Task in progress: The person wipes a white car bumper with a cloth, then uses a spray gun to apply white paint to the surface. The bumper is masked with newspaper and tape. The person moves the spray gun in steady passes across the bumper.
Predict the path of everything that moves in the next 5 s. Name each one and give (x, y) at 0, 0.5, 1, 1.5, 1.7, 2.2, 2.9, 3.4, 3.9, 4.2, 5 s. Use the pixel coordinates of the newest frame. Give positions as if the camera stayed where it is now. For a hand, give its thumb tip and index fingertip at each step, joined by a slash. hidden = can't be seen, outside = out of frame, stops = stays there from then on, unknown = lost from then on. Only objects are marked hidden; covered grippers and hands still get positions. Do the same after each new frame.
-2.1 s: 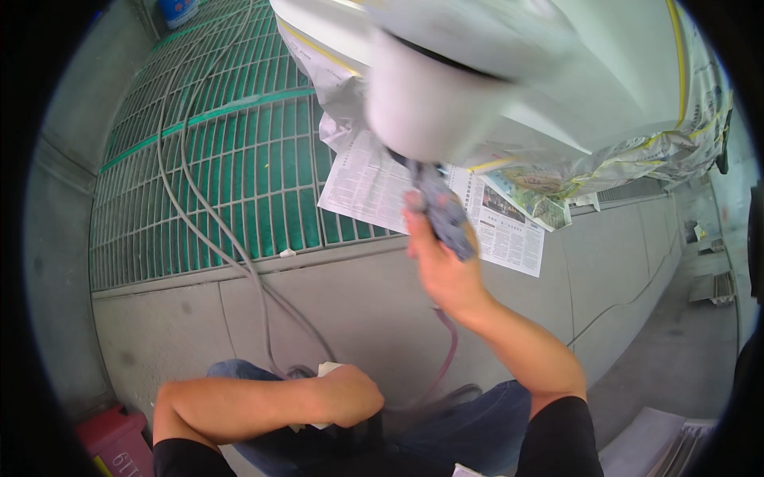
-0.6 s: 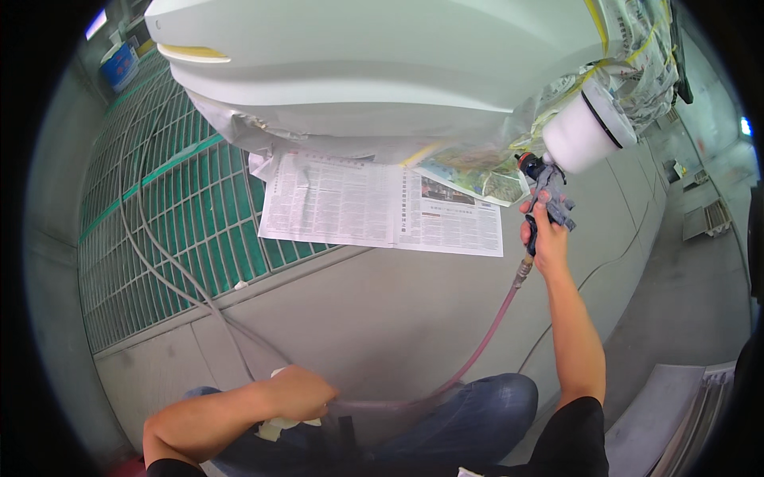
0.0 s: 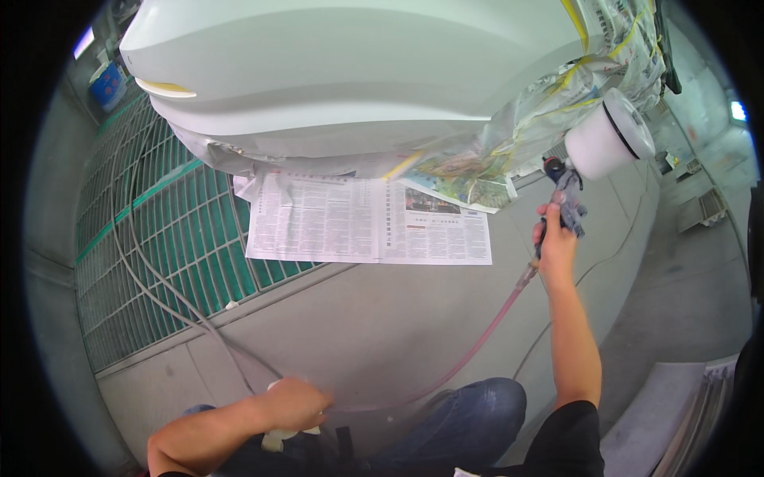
spray gun with white paint cup: (568, 176) (406, 206) (147, 198) (441, 187) (524, 195) (595, 171) (445, 178) (120, 183) (474, 141) (570, 163) (613, 147)
pink air hose: (460, 365) (380, 412) (325, 394) (379, 404) (416, 393) (458, 348) (389, 403) (340, 396) (378, 391) (434, 370) (451, 359)
pale yellow wiping cloth: (279, 438) (267, 448) (255, 444) (255, 444) (261, 439) (276, 424) (264, 432) (255, 431) (258, 431) (266, 432) (216, 423)
left hand: (323, 417)/(320, 406) (305, 433)/(301, 426) (288, 431)/(285, 424) (293, 431)/(295, 422) (301, 426)/(301, 417) (318, 404)/(318, 392) (305, 422)/(304, 413) (296, 424)/(298, 414) (299, 424)/(302, 414) (311, 418)/(313, 408) (263, 391)/(250, 374)
right hand: (553, 203)/(545, 204) (390, 251)/(387, 245) (162, 241)/(167, 229) (424, 229)/(421, 206) (512, 226)/(503, 209) (576, 189)/(570, 190) (425, 232)/(413, 236) (133, 241)/(138, 220) (449, 196)/(440, 169) (556, 196)/(544, 182) (596, 174)/(591, 169)

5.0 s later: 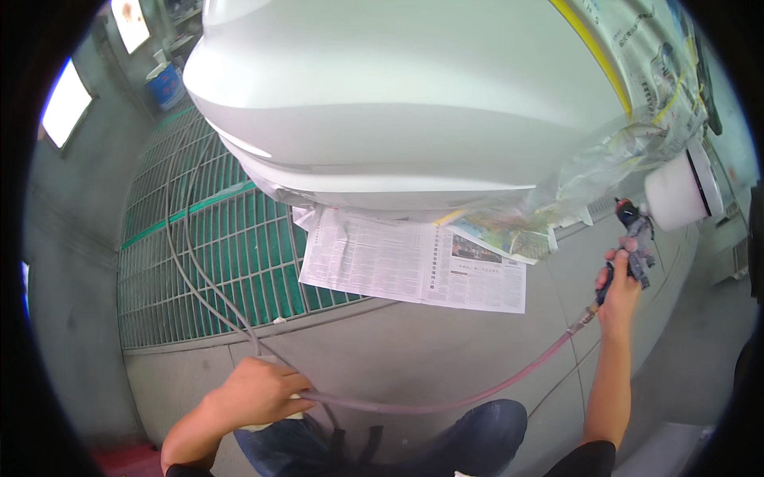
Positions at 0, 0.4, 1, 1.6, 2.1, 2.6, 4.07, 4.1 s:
spray gun with white paint cup: (642, 224) (560, 243) (141, 172) (600, 225) (641, 228) (647, 209) (561, 84) (595, 109)
pink air hose: (466, 402) (327, 472) (220, 457) outside (489, 423) (524, 359) outside outside
pale yellow wiping cloth: (265, 425) (163, 408) (139, 399) (178, 410) (266, 432) (292, 431) (187, 430) (190, 432)
left hand: (311, 405)/(301, 390) (204, 406)/(205, 387) (167, 397)/(170, 379) (211, 399)/(208, 379) (310, 414)/(301, 396) (338, 405)/(327, 387) (215, 419)/(210, 401) (220, 420)/(215, 401)
right hand: (623, 251)/(620, 243) (527, 303)/(528, 271) (139, 235)/(150, 211) (576, 279)/(556, 250) (626, 252)/(616, 245) (630, 223)/(623, 225) (525, 171)/(504, 136) (556, 185)/(534, 149)

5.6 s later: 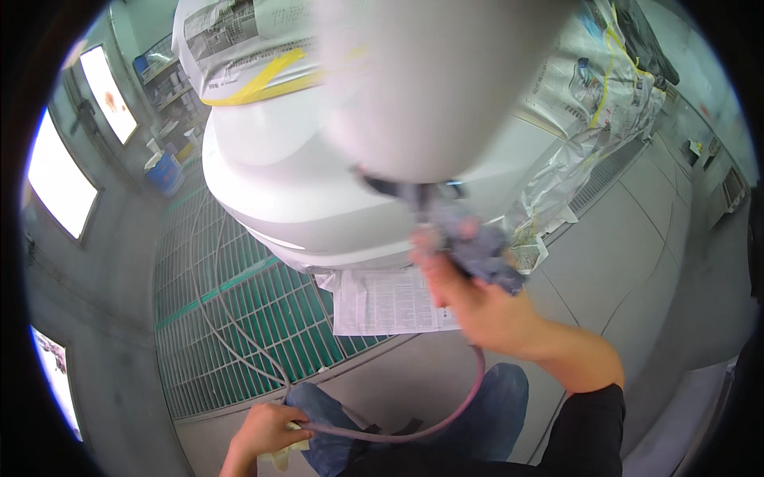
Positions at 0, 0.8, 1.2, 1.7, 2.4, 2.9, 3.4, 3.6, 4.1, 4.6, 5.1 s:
spray gun with white paint cup: (427, 200) (579, 154) (605, 173) (608, 175) (621, 215) (626, 131) (193, 166) (164, 204) (138, 245) (247, 307) (164, 275)
pink air hose: (430, 430) (479, 411) (514, 387) (537, 348) (509, 380) outside hidden (80, 405) (73, 342) (185, 380) (158, 351)
pale yellow wiping cloth: (284, 453) (309, 448) (334, 445) (353, 443) (309, 445) outside (70, 383) (71, 349) (99, 224) (177, 285) (190, 371)
left hand: (313, 435)/(305, 423) (340, 431)/(332, 420) (365, 424)/(353, 414) (385, 419)/(372, 408) (352, 424)/(335, 416) outside/(224, 473) (91, 387)/(91, 375) (91, 358)/(93, 349) (70, 299)/(66, 269) (161, 349)/(152, 349) (204, 389)/(228, 382)
right hand: (426, 256)/(417, 238) (576, 197)/(559, 182) (599, 205)/(588, 196) (602, 196)/(595, 193) (610, 238)/(604, 236) (636, 162)/(608, 188) (131, 241)/(181, 262) (118, 257)/(163, 281) (112, 281)/(145, 288) (223, 349)/(241, 342) (167, 305)/(193, 298)

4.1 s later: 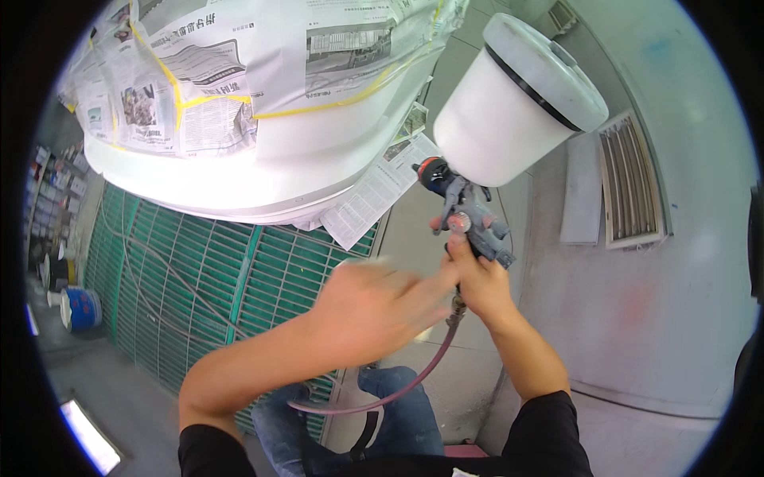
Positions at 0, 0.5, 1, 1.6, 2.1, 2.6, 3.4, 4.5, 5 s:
spray gun with white paint cup: (461, 193) (428, 211) (448, 207) (500, 138) (377, 194) (224, 221) (494, 173) (451, 208) (388, 215)
pink air hose: (403, 390) (382, 334) (379, 324) (373, 278) (334, 321) (304, 321) (362, 309) (363, 325) (352, 337)
pale yellow wiping cloth: (356, 265) (377, 252) (365, 338) (269, 330) (250, 342) (245, 346) (274, 347) (275, 348) (278, 343)
left hand: (427, 317)/(441, 278) (414, 290)/(428, 282) (392, 323)/(400, 297) (281, 307)/(278, 301) (266, 326)/(268, 320) (262, 330)/(264, 324) (291, 334)/(295, 325) (297, 334)/(301, 328) (298, 332)/(301, 328)
right hand: (451, 235)/(447, 223) (401, 267)/(415, 245) (431, 236)/(432, 220) (479, 157)/(479, 154) (364, 224)/(366, 211) (242, 248)/(241, 230) (470, 185)/(465, 184) (430, 231)/(430, 217) (374, 243)/(377, 232)

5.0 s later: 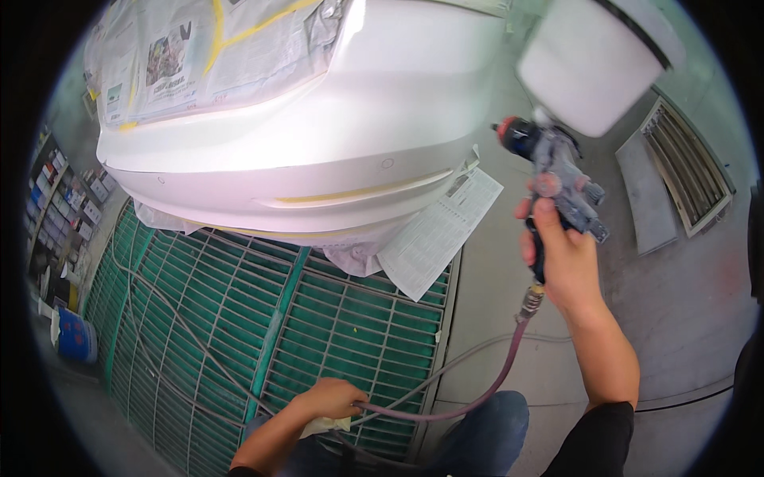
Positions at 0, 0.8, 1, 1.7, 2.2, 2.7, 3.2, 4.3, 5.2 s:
spray gun with white paint cup: (549, 143) (464, 159) (578, 159) (473, 211) (194, 258) (555, 206) (522, 225) (516, 220) (303, 287)
pink air hose: (473, 404) (441, 412) (477, 389) (436, 425) (384, 420) (440, 413) (451, 418) (432, 415) (399, 439)
pale yellow wiping cloth: (325, 427) (315, 428) (323, 427) (320, 432) (310, 429) (314, 435) (316, 456) (329, 457) (296, 475)
left hand: (357, 412)/(362, 405) (349, 422)/(350, 415) (357, 415)/(359, 407) (351, 425)/(353, 419) (342, 425)/(345, 417) (346, 425)/(347, 419) (356, 442)/(359, 435) (344, 442)/(342, 434) (339, 459)/(342, 448)
right hand: (535, 198)/(526, 191) (462, 226)/(448, 208) (571, 201)/(556, 189) (460, 268)/(454, 251) (222, 304)/(215, 279) (538, 248)/(529, 229) (506, 265)/(501, 263) (501, 253)/(497, 244) (318, 334)/(318, 317)

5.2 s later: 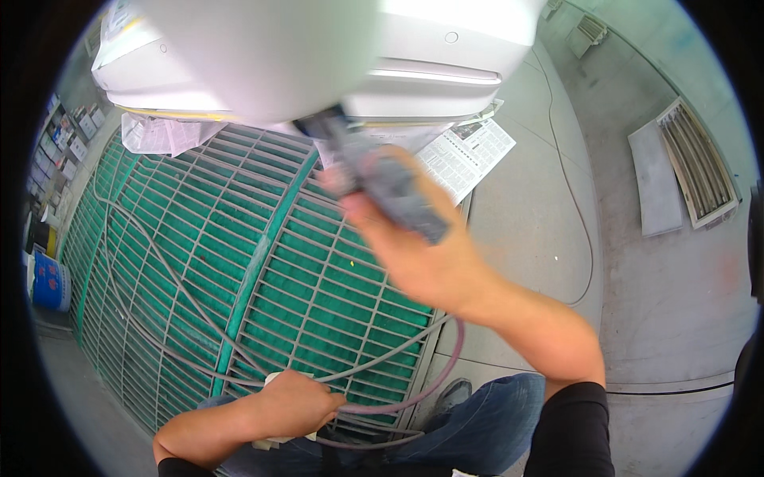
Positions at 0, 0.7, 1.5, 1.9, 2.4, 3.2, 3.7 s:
spray gun with white paint cup: (338, 126) (556, 158) (326, 181) (362, 173) (561, 201) (339, 212) (499, 178)
pink air hose: (430, 389) (450, 358) (394, 375) (396, 372) (435, 366) (421, 371) (451, 334)
pale yellow wiping cloth: (277, 440) (284, 440) (265, 450) (267, 455) (285, 450) (281, 439) (324, 426)
left hand: (333, 418)/(336, 404) (335, 405)/(337, 393) (321, 418)/(325, 403) (323, 418)/(320, 409) (333, 420)/(341, 400) (322, 404)/(325, 391) (350, 393)/(354, 376)
right hand: (348, 199)/(347, 181) (538, 190)/(532, 178) (330, 229)/(325, 212) (356, 216)/(354, 205) (530, 224)/(528, 219) (349, 243)/(346, 233) (488, 199)/(477, 195)

